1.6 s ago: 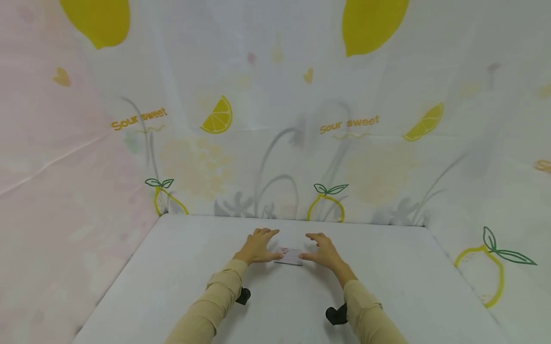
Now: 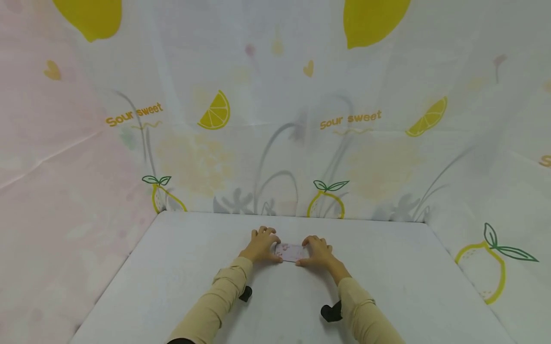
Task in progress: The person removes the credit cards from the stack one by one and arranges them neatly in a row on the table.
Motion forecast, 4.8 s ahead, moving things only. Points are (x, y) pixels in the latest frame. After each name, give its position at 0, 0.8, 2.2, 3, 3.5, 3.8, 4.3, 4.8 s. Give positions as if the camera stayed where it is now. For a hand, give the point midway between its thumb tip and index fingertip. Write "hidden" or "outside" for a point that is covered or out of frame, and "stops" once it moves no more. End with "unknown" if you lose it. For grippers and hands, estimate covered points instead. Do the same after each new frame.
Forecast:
pink floral card: (290, 252) (290, 250) (259, 261) (232, 267) (223, 275) stops
left hand: (277, 253) (276, 252) (240, 263) (213, 269) (206, 279) stops
right hand: (295, 256) (293, 253) (263, 264) (236, 271) (228, 279) stops

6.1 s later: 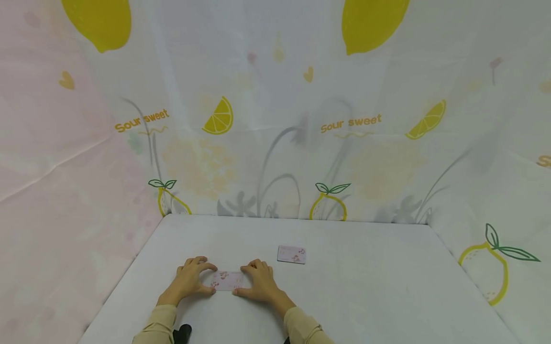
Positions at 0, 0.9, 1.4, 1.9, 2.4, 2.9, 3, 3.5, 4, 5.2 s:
left hand: (209, 283) (210, 283) (211, 283) (227, 268) (249, 260) (264, 256) (266, 255) (274, 255) stops
right hand: (232, 281) (233, 281) (233, 280) (245, 274) (272, 264) (293, 257) stops

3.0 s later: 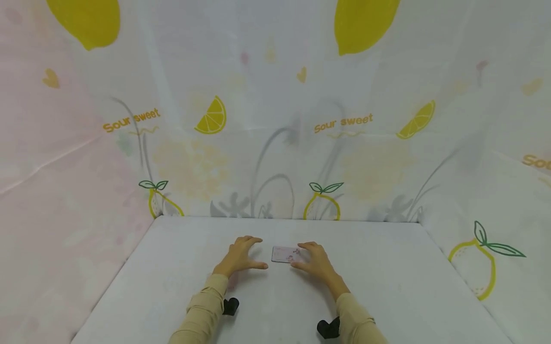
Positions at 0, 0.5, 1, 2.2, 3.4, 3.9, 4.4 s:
pink floral card: (286, 254) (286, 254) (286, 254) (286, 254) (285, 254) (284, 255) (284, 270)
left hand: (260, 255) (268, 255) (269, 257) (272, 255) (273, 256) (270, 258) (263, 267)
right hand: (291, 257) (292, 256) (291, 257) (291, 257) (289, 257) (288, 257) (285, 267)

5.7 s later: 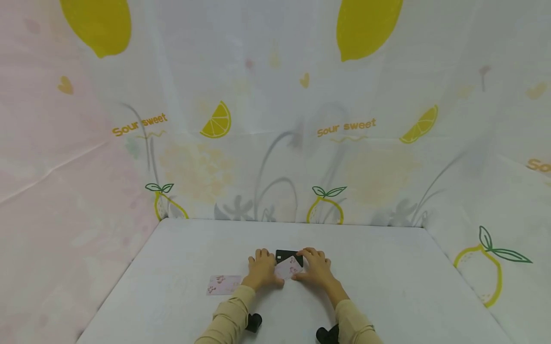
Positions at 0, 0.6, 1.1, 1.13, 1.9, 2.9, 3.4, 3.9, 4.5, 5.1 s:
pink floral card: (288, 269) (288, 269) (288, 270) (288, 270) (286, 271) (277, 281) (270, 281) (266, 281) stops
left hand: (274, 276) (275, 276) (275, 277) (275, 277) (275, 276) (264, 286) (256, 286) (254, 285) (250, 285) (238, 261)
right hand: (290, 268) (292, 271) (295, 271) (295, 271) (291, 271) (280, 286) (272, 286) stops

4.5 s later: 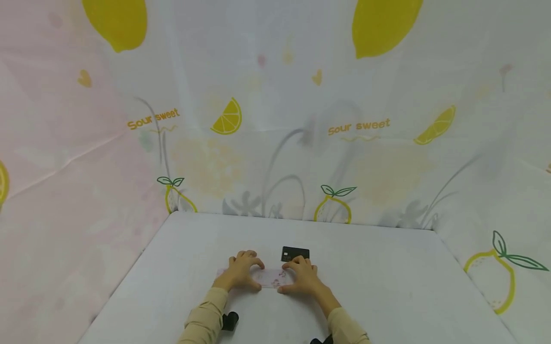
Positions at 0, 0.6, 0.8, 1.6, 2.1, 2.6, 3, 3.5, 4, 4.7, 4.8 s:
left hand: (257, 280) (245, 256) (241, 254) (228, 251) (224, 253) (225, 255) (228, 255) (256, 249) (276, 253) (282, 257) (283, 256)
right hand: (275, 280) (277, 281) (277, 283) (275, 283) (281, 282) (279, 281) (283, 276) (302, 257) stops

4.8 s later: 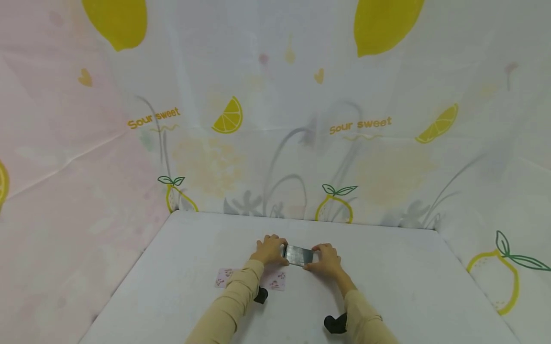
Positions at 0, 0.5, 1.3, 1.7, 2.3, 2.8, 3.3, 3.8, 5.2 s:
plain black chip card: (299, 255) (298, 256) (303, 266) (307, 274) (304, 282) stops
left hand: (283, 256) (284, 254) (288, 267) (290, 275) (288, 283) (287, 283) (285, 280) (271, 262) (283, 257)
right hand: (304, 260) (309, 261) (307, 266) (310, 279) (308, 286) (307, 286) (305, 286) (305, 286) (303, 261)

